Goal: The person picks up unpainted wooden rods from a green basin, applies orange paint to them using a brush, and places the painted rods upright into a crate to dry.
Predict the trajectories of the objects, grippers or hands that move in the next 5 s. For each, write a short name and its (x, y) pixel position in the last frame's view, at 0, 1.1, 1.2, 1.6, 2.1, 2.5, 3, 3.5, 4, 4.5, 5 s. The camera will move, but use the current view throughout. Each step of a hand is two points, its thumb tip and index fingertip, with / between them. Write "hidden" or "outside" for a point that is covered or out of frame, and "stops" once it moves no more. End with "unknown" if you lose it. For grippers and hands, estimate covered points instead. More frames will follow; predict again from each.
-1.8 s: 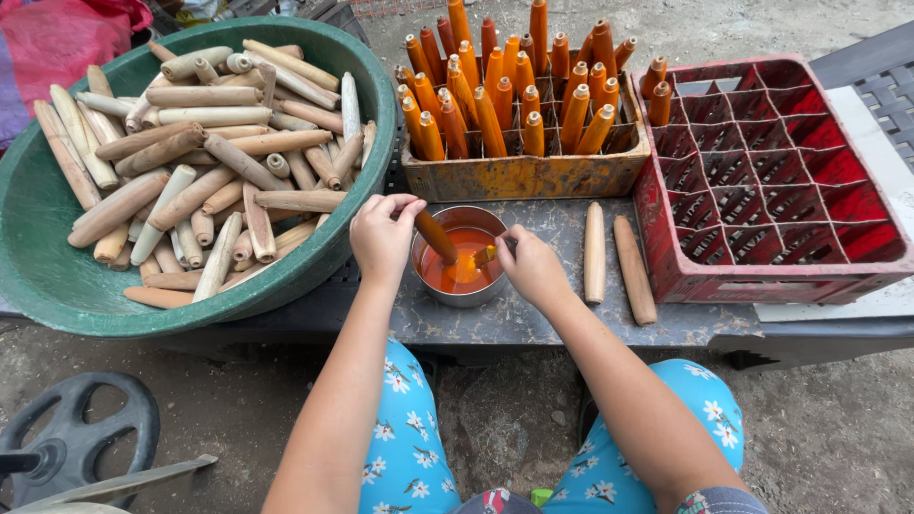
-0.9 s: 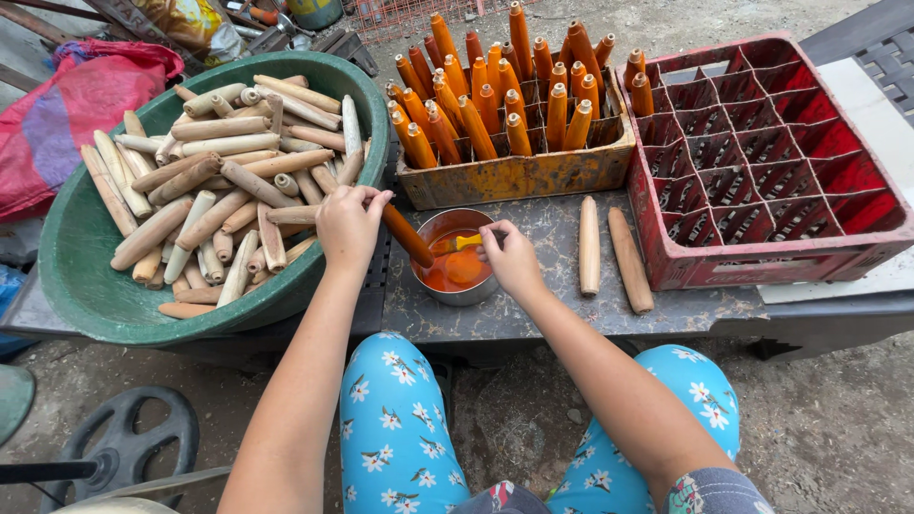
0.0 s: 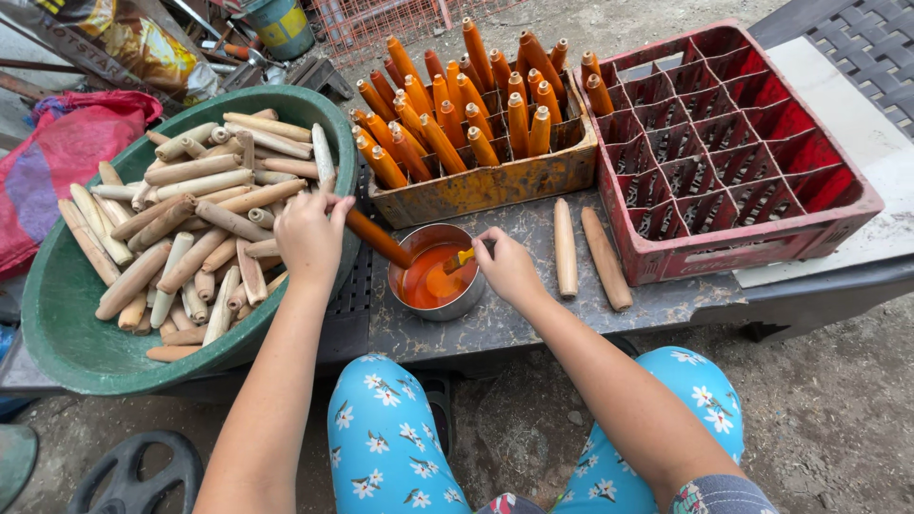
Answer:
orange painted wooden rod: (376, 237) (567, 32) (607, 7) (633, 44) (633, 69) stops
tapered wooden rod: (564, 248) (564, 248) (564, 248) (564, 248) (564, 248) (564, 248) (567, 251) (416, 140) (392, 263) (406, 263) (405, 269)
yellow paintbrush: (466, 256) (459, 256) (454, 260) hidden hidden hidden hidden hidden (453, 257) (450, 269) (463, 250)
left hand: (353, 198)/(339, 205) outside outside (641, 2)/(634, 5) (640, 92)/(647, 85) (573, 229)/(570, 220) (581, 223)/(561, 231) (409, 149)/(377, 128) (394, 261)/(378, 244) (409, 261)/(396, 247) (391, 249)/(384, 236)
right hand: (476, 243)/(480, 247) (464, 249)/(467, 248) (459, 255)/(463, 255) (460, 259)/(459, 252) (462, 244)/(459, 242) (449, 269)/(452, 260) (448, 270)/(451, 254) (459, 253)/(461, 248) (454, 263)/(462, 257) (453, 267)/(461, 262) (477, 234)/(480, 237)

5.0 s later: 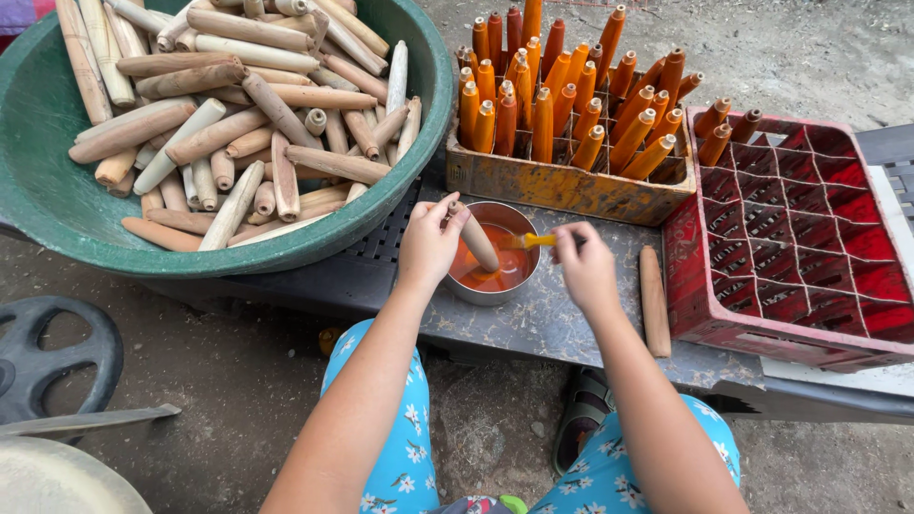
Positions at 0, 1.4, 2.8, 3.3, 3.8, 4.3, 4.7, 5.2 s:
tapered wooden rod: (476, 238) (475, 232) (478, 236) (481, 237) (484, 237) (489, 244) (494, 243) (497, 242)
yellow paintbrush: (534, 240) (535, 248) (525, 252) (533, 239) (537, 228) (550, 235) (559, 220) (552, 229)
left hand: (466, 211)/(458, 193) (443, 200)/(448, 192) (450, 206)/(457, 195) (454, 207)/(455, 191) (455, 207)/(460, 190) (459, 209)/(459, 191) (468, 211)/(469, 189) (471, 211)/(470, 194)
right hand: (559, 230)/(556, 233) (550, 236)/(556, 242) (543, 236)/(546, 242) (557, 226)/(550, 233) (580, 219)/(566, 224) (583, 221)/(575, 228) (612, 215)/(592, 219) (591, 218)/(578, 225)

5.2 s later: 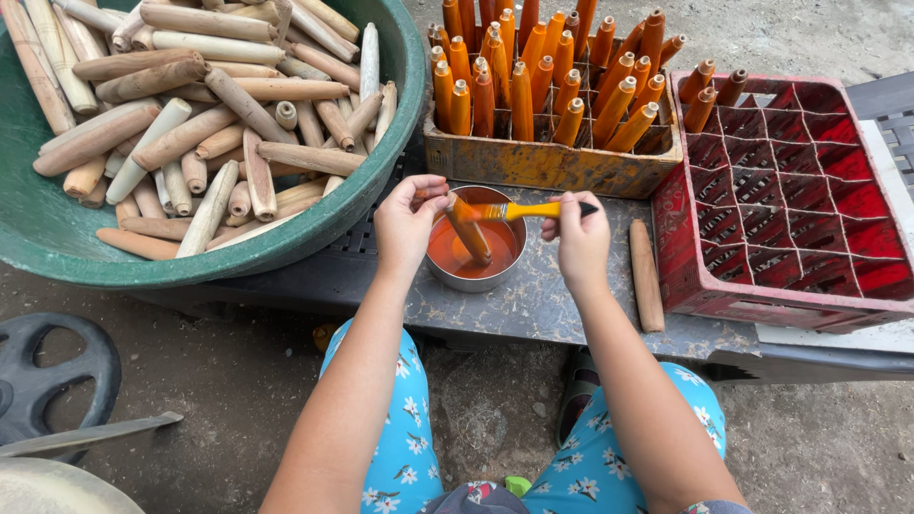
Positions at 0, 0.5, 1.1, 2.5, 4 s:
yellow paintbrush: (531, 210) (517, 235) (523, 228) (528, 218) (539, 219)
left hand: (445, 197)/(443, 181) (435, 200)/(432, 188) (432, 200)/(432, 188) (438, 203)/(429, 163) (450, 201)/(422, 156)
right hand: (570, 196)/(557, 204) (529, 226)/(534, 227) (541, 215)/(537, 223) (552, 210)/(549, 215) (572, 203)/(563, 212)

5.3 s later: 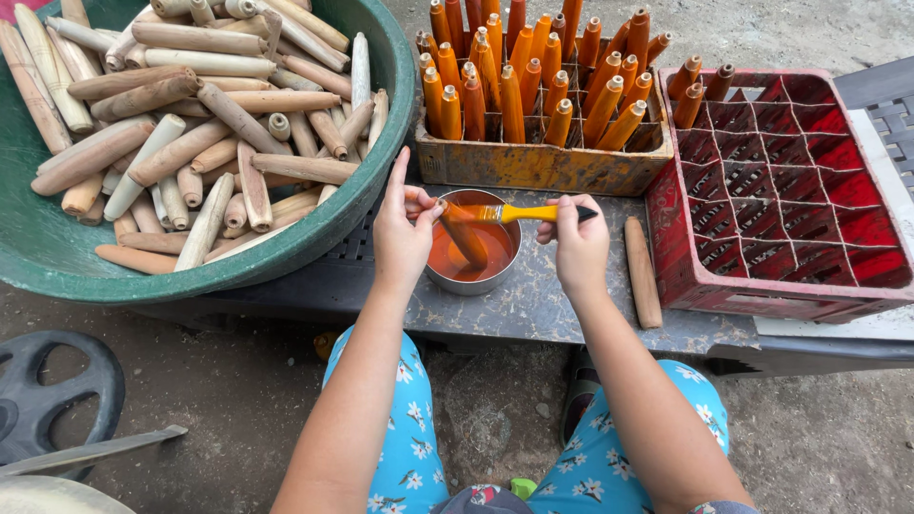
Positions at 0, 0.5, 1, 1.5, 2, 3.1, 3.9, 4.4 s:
yellow paintbrush: (526, 213) (522, 219) (539, 213) (528, 213) (518, 225) (515, 223) (507, 229) (511, 209)
left hand: (440, 209)/(404, 152) (439, 210)/(406, 155) (454, 197)/(442, 172) (439, 204)/(396, 147) (442, 205)/(390, 148) (443, 193)/(435, 189) (439, 196)/(429, 194) (441, 198)/(431, 195)
right hand: (567, 199)/(554, 206) (554, 202)/(544, 209) (568, 199)/(562, 207) (576, 201)/(560, 208) (545, 212)/(538, 219) (544, 210)/(537, 216) (529, 216)/(528, 220) (551, 204)/(537, 208)

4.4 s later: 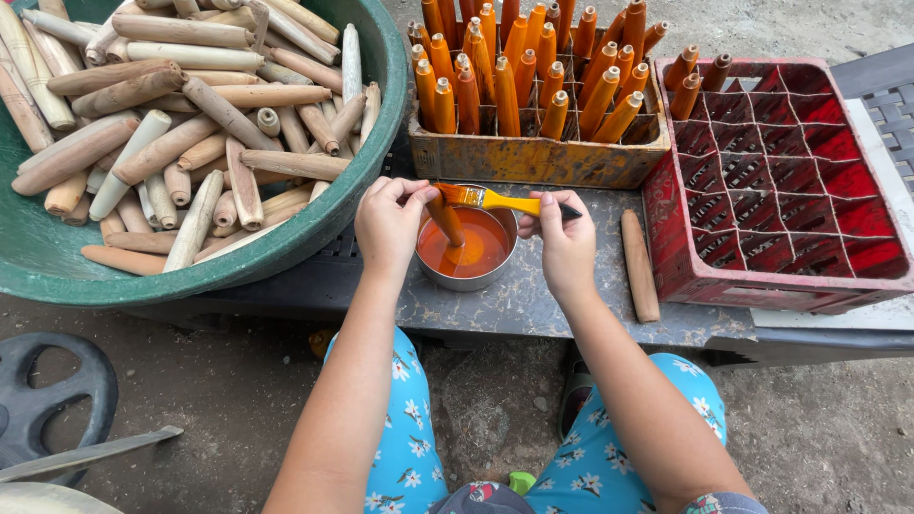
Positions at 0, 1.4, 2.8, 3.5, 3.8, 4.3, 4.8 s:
tapered wooden rod: (444, 217) (446, 222) (448, 209) (721, 59) (738, 92) (692, 113) (692, 113)
yellow paintbrush: (507, 201) (506, 239) stops
left hand: (434, 191)/(424, 188) (431, 192)/(417, 198) (462, 168)/(443, 173) outside (792, 35)/(768, 36) (728, 74)/(714, 57) (557, 98)/(556, 90)
right hand: (548, 195)/(534, 200) (527, 222)/(529, 224) (584, 221)/(585, 219) (586, 285)/(595, 274) (585, 295)/(589, 281) (588, 286)/(593, 273) (624, 224)/(628, 225)

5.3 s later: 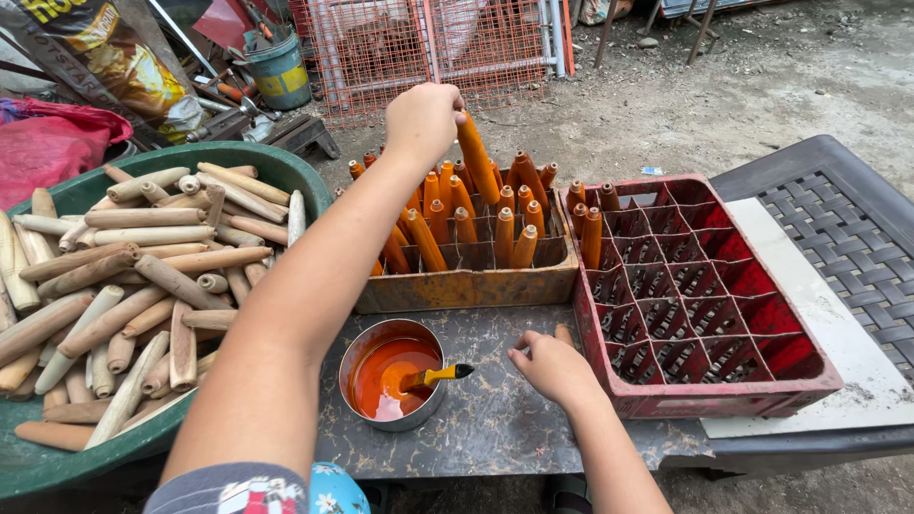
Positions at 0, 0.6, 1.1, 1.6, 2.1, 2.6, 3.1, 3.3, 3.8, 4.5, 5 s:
orange painted wooden rod: (504, 237) (504, 237) (504, 237) (499, 232) (472, 193) (464, 196) hidden hidden hidden hidden hidden
orange painted wooden rod: (524, 247) (524, 247) (524, 247) (524, 247) (524, 247) (528, 247) (496, 205) (467, 218) (472, 215) (482, 252) (482, 252)
orange painted wooden rod: (536, 217) (536, 217) (536, 217) (536, 217) (536, 217) (536, 217) (536, 217) (536, 217) (536, 217) (536, 217) (540, 191)
left hand: (461, 114)/(457, 112) (458, 124)/(460, 123) (470, 128)/(481, 110) (502, 204)/(505, 198) (460, 148)/(465, 140) (541, 246)/(543, 219) (492, 170)/(496, 157) (470, 186)/(473, 174) (472, 181)/(478, 168) (510, 209)/(515, 197) (529, 168)/(530, 160)
right hand: (510, 353)/(521, 350) (514, 355)/(525, 352) (515, 356)/(525, 351) (510, 359)/(520, 354) (509, 360)/(523, 356) (507, 352)/(519, 350) (505, 356)/(519, 353) (503, 357)/(518, 352) (503, 358)/(517, 352) (504, 267)/(524, 234) (567, 265)/(589, 242)

